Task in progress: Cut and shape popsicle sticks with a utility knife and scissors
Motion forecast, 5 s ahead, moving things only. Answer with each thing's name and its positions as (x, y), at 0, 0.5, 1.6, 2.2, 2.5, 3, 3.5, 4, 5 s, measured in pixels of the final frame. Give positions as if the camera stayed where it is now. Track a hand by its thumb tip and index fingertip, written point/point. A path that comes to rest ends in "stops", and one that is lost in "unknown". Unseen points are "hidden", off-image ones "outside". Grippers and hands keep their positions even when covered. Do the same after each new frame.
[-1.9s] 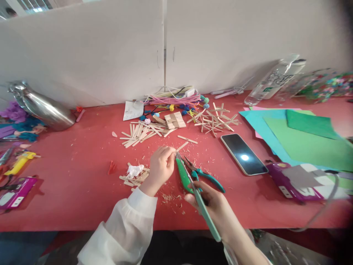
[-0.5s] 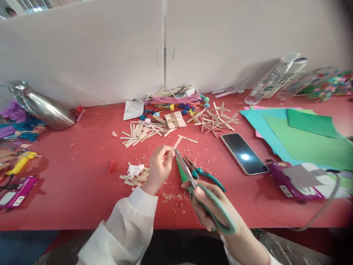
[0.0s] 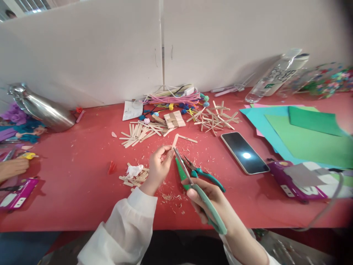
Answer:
green-handled scissors: (193, 185) (193, 156) (188, 162) (188, 162) (188, 162) (189, 160) (187, 160) (187, 160) (185, 167)
wooden popsicle stick: (175, 141) (165, 127) (168, 132) stops
left hand: (173, 150)/(174, 151) (163, 135)/(166, 139) (163, 135)/(165, 145) (164, 137)/(166, 144) (164, 138)/(166, 144) (166, 140)/(166, 138) (164, 139)/(166, 142) stops
right hand: (187, 186)/(183, 185) (188, 155)/(188, 164) (182, 161)/(181, 168) (183, 162)/(183, 170) (184, 162)/(182, 169) (186, 159)/(183, 169) (186, 159)/(182, 167) (187, 159)/(181, 168) (180, 166)/(178, 169)

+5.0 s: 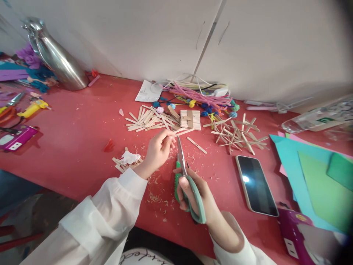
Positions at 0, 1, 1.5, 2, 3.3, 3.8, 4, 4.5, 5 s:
green-handled scissors: (186, 177) (187, 176) (188, 175) (188, 174) (191, 171) (189, 175) (186, 177) (193, 172) (191, 174)
left hand: (173, 136)/(175, 139) (174, 133)/(166, 141) (173, 134)/(167, 145) stops
right hand: (181, 176)/(176, 175) (179, 177)/(177, 174) (187, 175)/(175, 175) (191, 174)/(176, 178) (204, 170)/(177, 177) (181, 176)/(177, 176) (176, 180)/(179, 176) (203, 170)/(178, 178) (197, 169)/(175, 175)

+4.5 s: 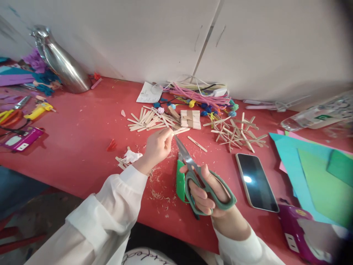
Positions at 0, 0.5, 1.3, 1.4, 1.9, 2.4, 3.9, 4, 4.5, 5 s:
green-handled scissors: (193, 168) (191, 170) (189, 171) (189, 171) (189, 171) (188, 175) (212, 157) stops
wooden popsicle stick: (180, 130) (180, 131) (179, 130) (179, 130) (180, 130) (180, 130) (184, 160) (185, 159) (188, 159) (189, 161)
left hand: (173, 134)/(169, 143) (172, 133)/(168, 143) (173, 133)/(168, 144) (173, 133)/(168, 144) (175, 134)/(172, 144) (176, 135)/(171, 144) (185, 163)/(186, 163) (186, 162)/(187, 160) (185, 156)/(186, 160) (184, 159)/(180, 167)
right hand: (202, 165)/(179, 174) (197, 165)/(176, 171) (188, 171)/(177, 172) (189, 171)/(178, 173) (183, 173)/(179, 172) (177, 178)/(178, 173) (197, 161)/(202, 153) stops

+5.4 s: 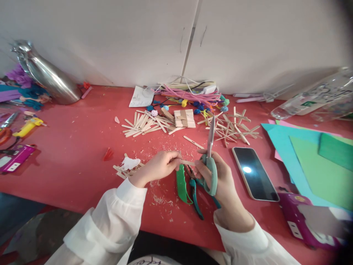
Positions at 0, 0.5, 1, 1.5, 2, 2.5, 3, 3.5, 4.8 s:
green-handled scissors: (209, 157) (209, 159) (209, 208) (197, 213) (187, 206) (186, 204) (184, 209) (185, 212) (182, 216)
wooden popsicle stick: (187, 163) (181, 154) (179, 153) (175, 165) (176, 166) (176, 166) (179, 168) stops
left hand: (181, 161)/(179, 170) (173, 154)/(170, 160) (172, 155)/(168, 162) (167, 165)/(172, 163) (168, 165)/(168, 169) (168, 164)/(167, 169) (169, 166)/(169, 171) (172, 163)/(168, 170) (172, 165)/(167, 171)
right hand: (196, 160)/(199, 153) (205, 169)/(208, 161) (217, 220)/(201, 208) (198, 219)/(191, 209) (190, 210)/(188, 229) (190, 206)/(186, 226) (181, 211)/(176, 210) (182, 213)/(177, 212) (173, 215)/(173, 215)

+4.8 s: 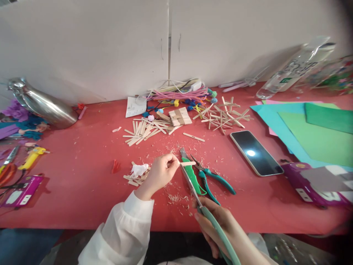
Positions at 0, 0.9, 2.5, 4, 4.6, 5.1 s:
green-handled scissors: (200, 206) (204, 209) (238, 180) (237, 166) stops
wooden popsicle stick: (188, 163) (189, 167) (181, 161) (156, 177) (152, 176) (148, 186)
left hand: (180, 161)/(176, 169) (181, 164)/(177, 171) (174, 160)/(173, 165) (150, 170)/(158, 166) (151, 151)/(151, 149) (144, 179)/(143, 181)
right hand: (191, 208)/(191, 209) (204, 209)/(201, 221) (227, 186)/(232, 181) (184, 169)/(183, 156) (187, 165)/(183, 154) (187, 166)/(184, 157)

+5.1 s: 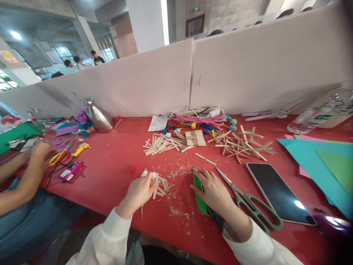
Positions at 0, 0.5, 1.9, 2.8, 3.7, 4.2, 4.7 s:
wooden popsicle stick: (156, 191) (157, 189) (190, 172) (188, 193) (192, 190) (193, 188) (193, 185)
green utility knife: (199, 192) (199, 192) (199, 192) (218, 199) (211, 162) hidden hidden
left hand: (153, 183)/(152, 185) (156, 184)/(155, 189) (183, 173)/(186, 178) (184, 185)/(187, 183) (198, 185)/(191, 174) unknown
right hand: (193, 183)/(193, 175) (194, 183)/(192, 175) (206, 209)/(210, 195) (224, 210)/(219, 197) (213, 170)/(208, 159) unknown

